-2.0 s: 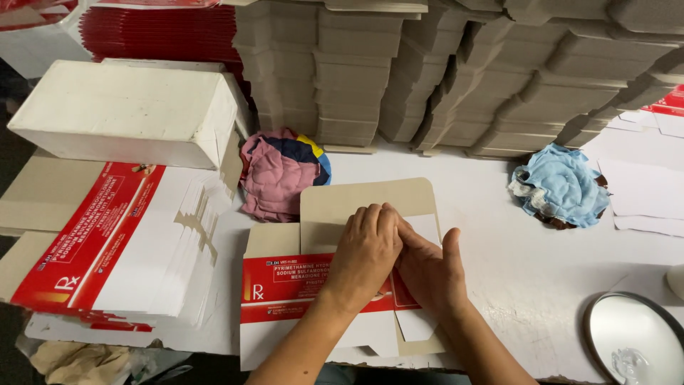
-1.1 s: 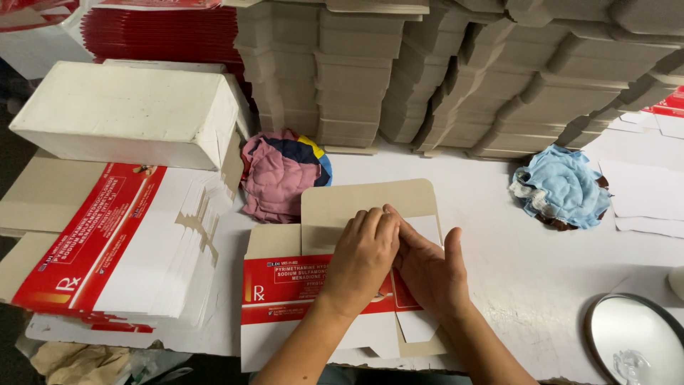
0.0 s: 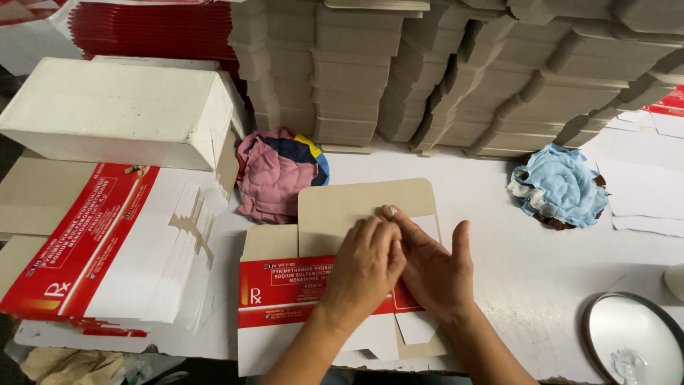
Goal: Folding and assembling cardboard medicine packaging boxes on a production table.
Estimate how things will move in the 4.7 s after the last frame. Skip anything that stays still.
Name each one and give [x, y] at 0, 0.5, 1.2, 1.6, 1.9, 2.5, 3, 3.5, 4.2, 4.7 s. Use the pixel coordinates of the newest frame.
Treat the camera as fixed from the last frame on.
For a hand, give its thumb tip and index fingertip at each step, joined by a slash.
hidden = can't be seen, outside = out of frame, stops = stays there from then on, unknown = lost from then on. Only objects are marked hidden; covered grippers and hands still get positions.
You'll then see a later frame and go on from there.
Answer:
left hand: [401, 241]/[395, 237] [494, 290]/[487, 284] [405, 228]/[400, 221] [399, 229]/[395, 220] [396, 226]/[391, 222] [395, 226]/[389, 223] [394, 226]/[389, 220] [402, 227]/[397, 219] [400, 225]/[398, 214] [407, 231]/[401, 222]

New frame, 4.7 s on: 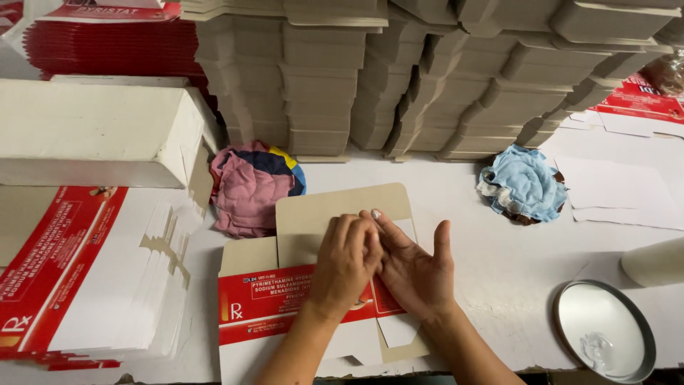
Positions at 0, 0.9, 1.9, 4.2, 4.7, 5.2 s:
stack of folded red and white medicine cartons: [323, 283] [323, 283] [323, 283] [376, 273] [401, 310] [340, 278]
left hand: [381, 236]/[374, 228] [494, 295]/[485, 290] [458, 297]/[450, 292] unknown
right hand: [451, 221]/[371, 214] [439, 221]/[380, 213] [398, 235]/[380, 218] [468, 316]/[500, 235] [460, 337]/[487, 254] [435, 296]/[488, 235]

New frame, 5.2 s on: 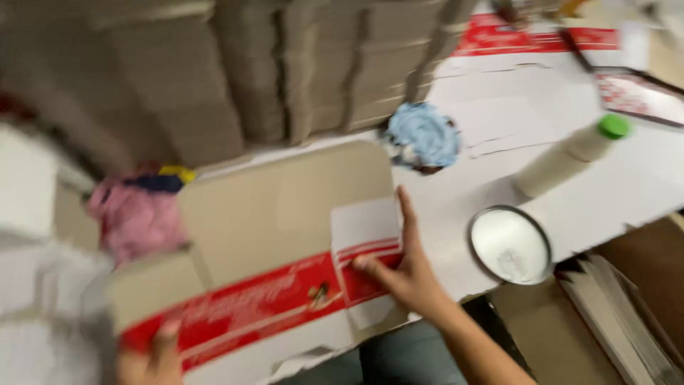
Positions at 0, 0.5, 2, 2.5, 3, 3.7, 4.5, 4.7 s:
red and white medicine carton blank: hidden hidden hidden hidden [155, 151] [262, 265] [281, 260] [288, 259]
left hand: [180, 337]/[170, 326] [220, 291]/[195, 258] [233, 293]/[214, 260] [233, 289]/[215, 258] [124, 324]/[114, 280] [247, 291]/[219, 259] [289, 255]/[282, 236] [287, 257]/[281, 246]
right hand: [358, 264]/[397, 193] [340, 251]/[373, 185] [328, 253]/[324, 191] unknown

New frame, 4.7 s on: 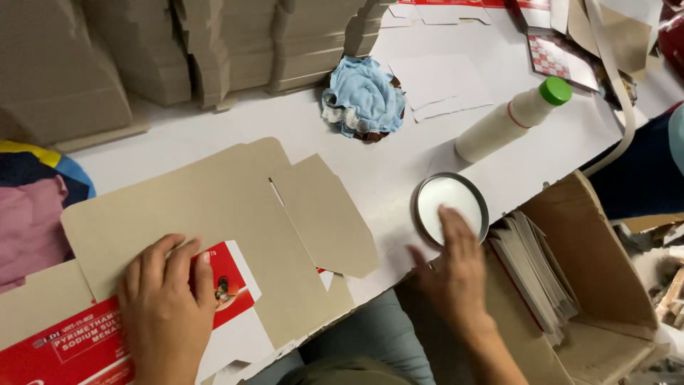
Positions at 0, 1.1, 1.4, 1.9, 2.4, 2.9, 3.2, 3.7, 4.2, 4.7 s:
red and white medicine carton blank: [203, 267] [211, 265] [211, 260] [187, 284] [173, 282] [173, 285] [173, 285] [176, 286] [166, 295] [156, 286]
left hand: [205, 256]/[195, 242] [217, 255]/[197, 250] [224, 251]/[203, 244] [219, 254]/[199, 247] stops
right hand: [401, 255]/[429, 215] [439, 255]/[451, 237] [429, 256]/[441, 244] [279, 265]/[241, 244] [269, 258]/[228, 240] [309, 303]/[261, 296] [305, 302]/[262, 288] [310, 319]/[296, 276] [350, 253]/[365, 187] [258, 263]/[238, 218]

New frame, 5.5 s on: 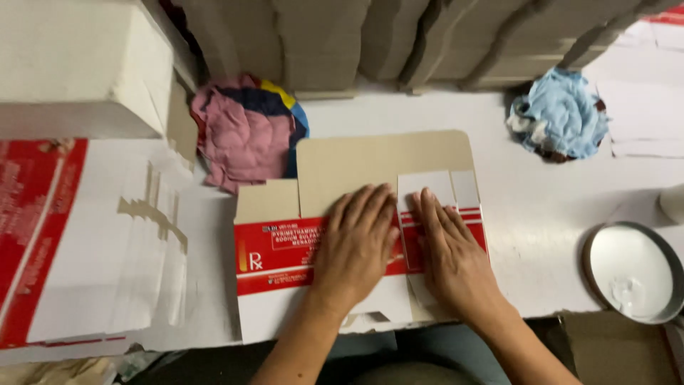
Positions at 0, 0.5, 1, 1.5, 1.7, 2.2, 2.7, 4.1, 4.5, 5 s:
red and white medicine carton blank: [361, 233] [361, 238] [365, 248] [365, 248] [365, 248] hidden hidden hidden hidden hidden
red and white medicine carton blank: hidden hidden hidden outside outside [369, 227] [370, 230] [369, 232] [372, 229] [373, 234]
left hand: [394, 227]/[389, 196] [413, 269]/[391, 251] [415, 273]/[395, 217] [418, 266]/[399, 209] [415, 265]/[395, 212] [247, 239]/[241, 206] [311, 242]/[293, 206] [387, 224]/[380, 217] [391, 225]/[378, 215] [394, 224]/[381, 208]
right hand: [420, 239]/[425, 191] [424, 245]/[427, 197] outside outside [557, 123]/[567, 69] [403, 273]/[415, 210] [395, 294]/[411, 209] [603, 317]/[655, 288] [612, 316]/[645, 300] [514, 285]/[526, 254]

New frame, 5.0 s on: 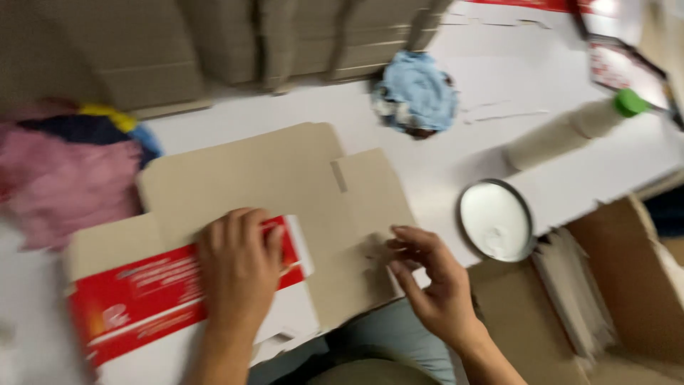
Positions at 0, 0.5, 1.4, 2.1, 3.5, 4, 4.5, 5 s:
red and white medicine carton blank: [256, 246] [249, 248] [252, 245] [251, 246] [227, 266] [227, 266] [227, 266] [223, 246]
left hand: [280, 229]/[263, 215] [277, 228]/[263, 217] [278, 226]/[265, 216] [272, 225]/[262, 213] [295, 255]/[275, 215] [295, 256]/[273, 215] [294, 247]/[275, 205] [292, 250]/[270, 210]
right hand: [400, 265]/[405, 234] [315, 245]/[288, 222] [343, 293]/[305, 271] [393, 248]/[405, 204] unknown

